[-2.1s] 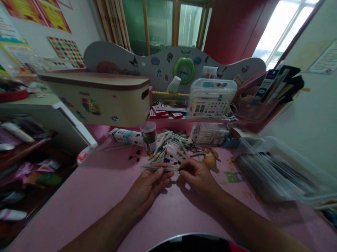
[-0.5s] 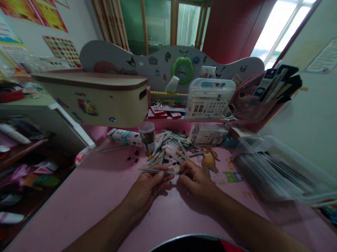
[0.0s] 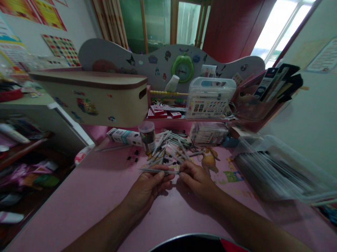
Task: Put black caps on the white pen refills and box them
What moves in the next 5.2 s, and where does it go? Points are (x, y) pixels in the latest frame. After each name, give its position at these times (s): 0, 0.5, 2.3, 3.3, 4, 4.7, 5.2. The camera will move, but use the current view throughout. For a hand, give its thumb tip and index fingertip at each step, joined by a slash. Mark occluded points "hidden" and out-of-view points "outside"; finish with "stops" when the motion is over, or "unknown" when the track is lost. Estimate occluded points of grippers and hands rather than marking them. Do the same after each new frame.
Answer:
white pen: (159, 171) (159, 171) (173, 170) (177, 177) (177, 177) (177, 183) (247, 141)
left hand: (166, 173)/(165, 169) (167, 172)/(165, 169) (171, 179)/(175, 181) (174, 184)/(173, 197) (174, 185)/(174, 196) (176, 190)/(179, 198) (172, 181)/(172, 174)

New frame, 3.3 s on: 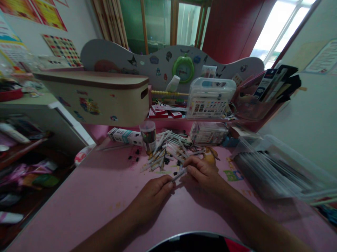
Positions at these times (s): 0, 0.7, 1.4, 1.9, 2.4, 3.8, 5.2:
white pen: (178, 176) (178, 176) (178, 182) (247, 140) hidden hidden hidden
left hand: (175, 183)/(174, 195) (175, 184)/(175, 195) (177, 189)/(179, 197) (173, 180)/(173, 173) (172, 181)/(175, 178) (172, 181)/(174, 182) (154, 163)/(154, 163)
right hand: (186, 169)/(185, 171) (182, 167)/(186, 171) (186, 180)/(184, 182) (260, 154)/(259, 156) (300, 170)/(307, 176) (189, 160)/(189, 161) (190, 182)/(193, 179)

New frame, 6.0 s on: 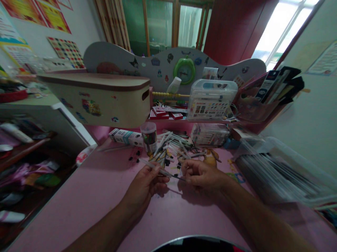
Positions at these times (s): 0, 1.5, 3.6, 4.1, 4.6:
right hand: (186, 185)/(185, 177) (176, 174)/(178, 167) (178, 177)/(179, 179) (178, 178)/(179, 177) (179, 170)/(181, 181)

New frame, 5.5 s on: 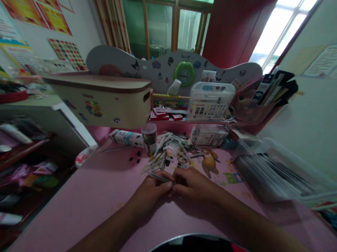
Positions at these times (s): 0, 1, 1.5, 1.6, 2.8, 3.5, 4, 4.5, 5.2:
white pen: (161, 178) (143, 161) (157, 168) (160, 169) (173, 173) (173, 174) (174, 180) (239, 145) hidden
left hand: (175, 184)/(172, 182) (152, 162)/(153, 166) (162, 169)/(165, 173) (165, 170)/(167, 174) (172, 180)/(173, 188) (172, 180)/(176, 186) (174, 186)/(177, 193) (171, 182)/(172, 175) (169, 178)/(168, 173)
right hand: (173, 188)/(174, 188) (176, 163)/(174, 164) (177, 159)/(176, 159) (178, 158)/(178, 158) (176, 174)/(173, 171) (175, 164)/(177, 170) (178, 177)/(176, 181) (252, 157)/(252, 160) (274, 151)/(278, 173)

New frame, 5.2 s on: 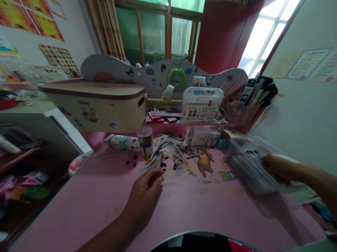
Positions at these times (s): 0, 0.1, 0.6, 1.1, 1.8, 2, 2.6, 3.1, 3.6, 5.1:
white pen: hidden hidden hidden hidden hidden (167, 181) (152, 178) (151, 174) (155, 173) (157, 173)
left hand: (165, 179)/(164, 174) (159, 172)/(157, 168) (153, 168)/(152, 168) (150, 165)/(150, 166) (158, 170)/(157, 170) (164, 174)/(164, 168) (152, 165)/(156, 179) (154, 167)/(156, 177) (160, 171)/(159, 173) (160, 170)/(162, 171)
right hand: (260, 147)/(265, 168) (260, 145)/(264, 163) (195, 166)/(197, 170) (171, 169)/(169, 170) (184, 159)/(183, 160) unknown

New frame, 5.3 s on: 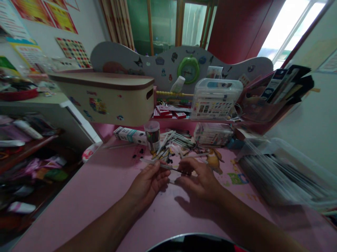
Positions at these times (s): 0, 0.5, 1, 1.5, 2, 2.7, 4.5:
left hand: (159, 165)/(162, 163) (151, 162)/(156, 161) (151, 164)/(156, 161) (155, 164)/(159, 163) (159, 162)/(164, 162) (167, 165)/(168, 165) (169, 169)/(171, 167)
right hand: (180, 178)/(179, 168) (188, 166)/(182, 165) (182, 167)/(182, 168) (182, 168)/(181, 170) (178, 173)/(179, 168) (179, 174)/(178, 171) (181, 171)/(182, 179)

